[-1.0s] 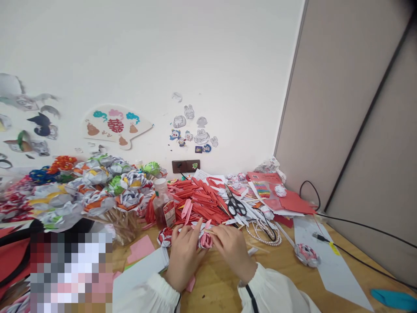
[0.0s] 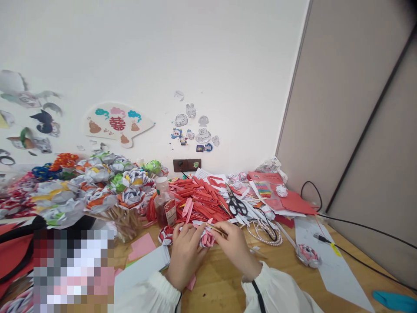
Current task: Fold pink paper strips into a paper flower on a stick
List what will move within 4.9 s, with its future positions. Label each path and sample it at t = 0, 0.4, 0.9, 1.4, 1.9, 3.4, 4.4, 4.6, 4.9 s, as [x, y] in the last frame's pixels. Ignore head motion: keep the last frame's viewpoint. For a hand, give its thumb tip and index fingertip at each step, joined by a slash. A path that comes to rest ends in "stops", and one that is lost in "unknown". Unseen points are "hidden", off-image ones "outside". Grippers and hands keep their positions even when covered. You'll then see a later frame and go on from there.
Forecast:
thin wooden stick: [227, 235] [228, 232] [240, 241] [242, 241] [240, 241] [240, 243] [238, 247] stops
left hand: [205, 239]/[208, 226] [205, 238]/[209, 226] [201, 239]/[207, 229] [202, 239]/[208, 226] [204, 238]/[208, 226] [209, 237]/[198, 222] [205, 242]/[204, 228] stops

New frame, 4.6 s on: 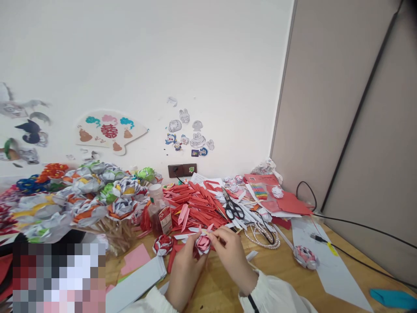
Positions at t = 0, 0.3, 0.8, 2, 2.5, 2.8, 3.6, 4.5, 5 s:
thin wooden stick: [235, 253] [233, 253] [238, 256] [240, 253] [238, 253] [237, 250] [241, 246] [248, 242] [248, 242]
left hand: [202, 251]/[202, 234] [203, 250]/[203, 234] [201, 249]/[201, 233] [201, 250]/[200, 232] [199, 250]/[199, 232] [199, 249]/[200, 232] [197, 252]/[201, 229] [196, 259]/[206, 232] [195, 258]/[206, 233]
right hand: [210, 233]/[209, 243] [211, 233]/[208, 235] [212, 236]/[206, 235] [213, 236]/[210, 237] [211, 236]/[209, 237] [213, 237]/[207, 236] [218, 233]/[212, 229] [213, 240]/[211, 241] [212, 239]/[213, 245]

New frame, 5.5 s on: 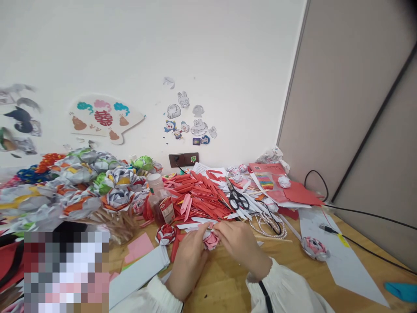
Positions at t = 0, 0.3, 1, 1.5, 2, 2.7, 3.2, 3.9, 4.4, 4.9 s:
pink and white paper flower: [210, 239] [210, 238] [211, 238] [211, 237] [211, 237] [207, 232] stops
thin wooden stick: [251, 232] [248, 232] [246, 232] [246, 231] [242, 234] [247, 237] [249, 236] [249, 243] [245, 247] [241, 245]
left hand: [198, 249]/[209, 224] [198, 247]/[207, 223] [199, 247]/[211, 229] [198, 246]/[209, 228] [200, 245]/[211, 230] [205, 240]/[207, 221] [207, 236]/[203, 218] [212, 241]/[208, 223] [209, 237]/[202, 220] [208, 235]/[206, 219]
right hand: [216, 230]/[216, 234] [216, 229]/[217, 231] [218, 229]/[215, 230] [217, 228]/[213, 229] [214, 228]/[215, 230] [217, 224]/[216, 228] [222, 219]/[218, 219] [217, 228]/[212, 231] [219, 228]/[211, 224] [215, 229]/[207, 225]

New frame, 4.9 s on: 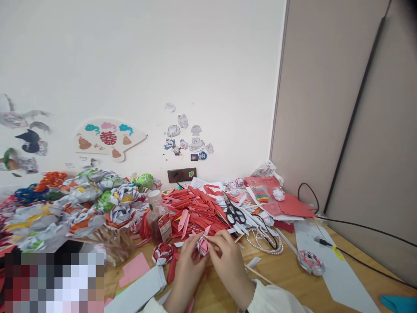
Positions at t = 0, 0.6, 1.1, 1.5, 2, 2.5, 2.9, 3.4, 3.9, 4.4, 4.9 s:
thin wooden stick: [238, 260] [245, 258] [247, 255] [246, 254] [245, 258] [243, 258] [245, 256] [247, 252] [244, 254] [244, 255] [240, 247]
right hand: [212, 244]/[205, 240] [214, 242]/[209, 243] [215, 239]/[212, 243] [213, 243]/[211, 248] [214, 242]/[213, 247] [214, 242]/[212, 245] [214, 240]/[212, 243] [212, 243]/[214, 247] [212, 244]/[213, 247] [212, 243]/[213, 247] [213, 240]/[214, 241]

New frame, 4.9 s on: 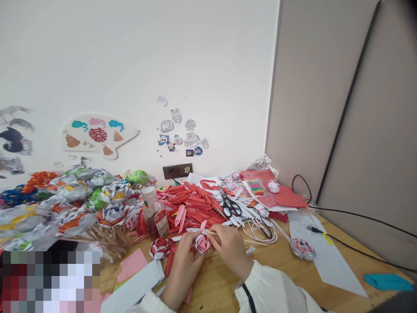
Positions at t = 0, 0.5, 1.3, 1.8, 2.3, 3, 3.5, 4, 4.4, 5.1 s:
left hand: [204, 249]/[204, 232] [204, 249]/[204, 232] [206, 251]/[205, 234] [204, 249]/[205, 233] [204, 251]/[207, 235] [207, 253]/[208, 235] [209, 254]/[209, 236] [209, 252]/[209, 235] [208, 252]/[209, 236] [209, 254]/[211, 239]
right hand: [209, 234]/[210, 234] [209, 236]/[207, 236] [210, 237]/[208, 237] [212, 238]/[210, 239] [210, 238]/[208, 238] [211, 240]/[209, 240] [213, 240]/[212, 243] [214, 238]/[211, 239] [212, 238]/[208, 240] [209, 240]/[207, 241]

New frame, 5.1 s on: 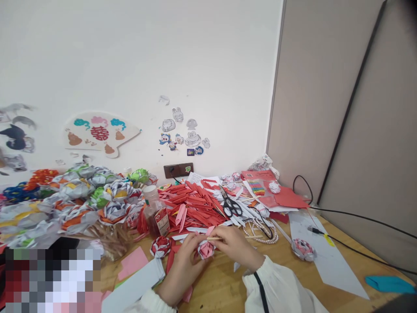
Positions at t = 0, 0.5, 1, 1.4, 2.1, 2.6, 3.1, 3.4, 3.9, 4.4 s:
pink and white paper flower: [206, 249] [204, 246] [203, 244] [199, 241] [202, 241] [202, 243] [202, 243] [202, 243] [200, 238] [206, 237]
left hand: [209, 254]/[212, 238] [206, 251]/[209, 235] [207, 251]/[206, 234] [204, 248]/[202, 230] [201, 248]/[204, 233] [201, 248]/[205, 233] [200, 249]/[206, 235] [203, 249]/[205, 234] [204, 245]/[201, 228] [203, 248]/[204, 232]
right hand: [210, 239]/[208, 241] [212, 239]/[208, 239] [212, 235]/[210, 232] [211, 237]/[209, 237] [213, 235]/[211, 236] [211, 236]/[207, 236] [212, 235]/[209, 237] [212, 235]/[209, 235] [215, 234]/[212, 236] [217, 231]/[212, 233]

